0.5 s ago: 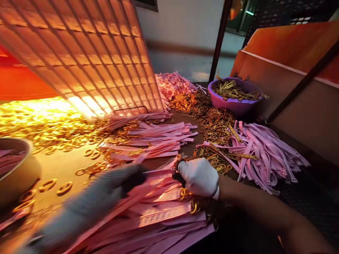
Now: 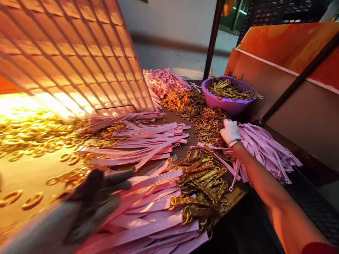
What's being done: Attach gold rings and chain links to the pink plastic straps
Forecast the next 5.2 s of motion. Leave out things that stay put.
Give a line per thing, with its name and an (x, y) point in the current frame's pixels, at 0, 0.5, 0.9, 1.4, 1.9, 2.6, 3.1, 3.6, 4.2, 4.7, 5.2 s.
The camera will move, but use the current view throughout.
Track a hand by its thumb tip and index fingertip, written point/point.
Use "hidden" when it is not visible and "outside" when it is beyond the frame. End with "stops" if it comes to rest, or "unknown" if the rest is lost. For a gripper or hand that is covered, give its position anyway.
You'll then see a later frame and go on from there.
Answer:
pink plastic strap: hidden hidden hidden hidden hidden (151, 146) (149, 150) (157, 160) (162, 161) (121, 177) (145, 182)
gold chain link piece: hidden (220, 122) (171, 159) (165, 173) (166, 165) (167, 174) (179, 155) (167, 161) (165, 175) (182, 163) (199, 165)
right hand: (221, 128)/(221, 129) (215, 126)/(214, 125) (162, 178)/(156, 170) (165, 180)/(159, 184) (168, 182)/(169, 177) (176, 177)/(177, 180) (188, 168)/(180, 164) (171, 175)/(166, 173) (168, 188)/(164, 188) (188, 172)/(185, 167) (232, 157)/(229, 160)

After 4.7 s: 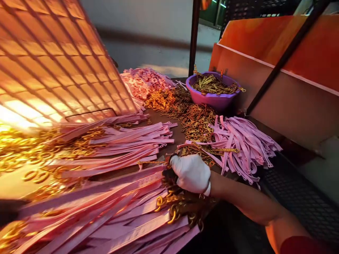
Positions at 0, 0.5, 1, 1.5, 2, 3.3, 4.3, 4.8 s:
pink plastic strap: (101, 188) (130, 189) hidden hidden hidden hidden hidden hidden
pink plastic strap: hidden hidden hidden hidden hidden (94, 170) (76, 195) (98, 201)
gold chain link piece: (169, 164) (188, 163) hidden hidden hidden hidden hidden hidden
gold chain link piece: hidden hidden (194, 147) (133, 188) (133, 191) (135, 172) (140, 188) (174, 169)
right hand: (174, 172)/(171, 167) (219, 151)/(217, 154) (208, 153)/(196, 148) (149, 184)/(148, 190) (149, 210)/(146, 199) (157, 181)/(147, 179) (158, 194)/(157, 191) (183, 180)/(182, 171)

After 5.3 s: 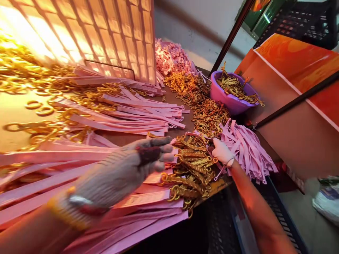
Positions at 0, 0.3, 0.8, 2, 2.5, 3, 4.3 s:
gold chain link piece: hidden (216, 136) (150, 149) (160, 160) (195, 136) (177, 144) (162, 148)
gold ring: hidden (146, 173) (139, 153) (156, 158) (191, 133) (172, 144) (156, 148)
left hand: (169, 155)/(173, 142) (146, 141)/(170, 152) (147, 181)/(150, 138) (155, 147)/(159, 141) unknown
right hand: (210, 148)/(210, 146) (217, 143)/(213, 135) (144, 179)/(131, 166) (161, 172)/(158, 174) (198, 150)/(193, 141) (188, 157)/(180, 152) (170, 159)/(164, 158)

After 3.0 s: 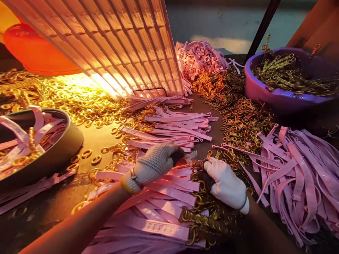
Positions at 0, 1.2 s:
gold chain link piece: (202, 164) (185, 173)
gold ring: (197, 164) (180, 174)
left hand: (184, 154)/(185, 156) (174, 189)/(172, 197)
right hand: (214, 181)/(205, 176) (192, 189)/(187, 184)

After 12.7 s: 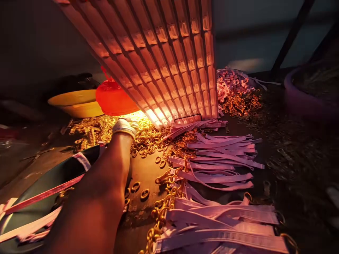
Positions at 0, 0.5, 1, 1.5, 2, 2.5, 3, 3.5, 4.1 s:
handful of gold rings: hidden hidden hidden (239, 225) (227, 219) (227, 220) (235, 219) (225, 210) hidden
gold chain link piece: hidden hidden (292, 173) (271, 197) (266, 180) (255, 181) (238, 185) (241, 183) (244, 212)

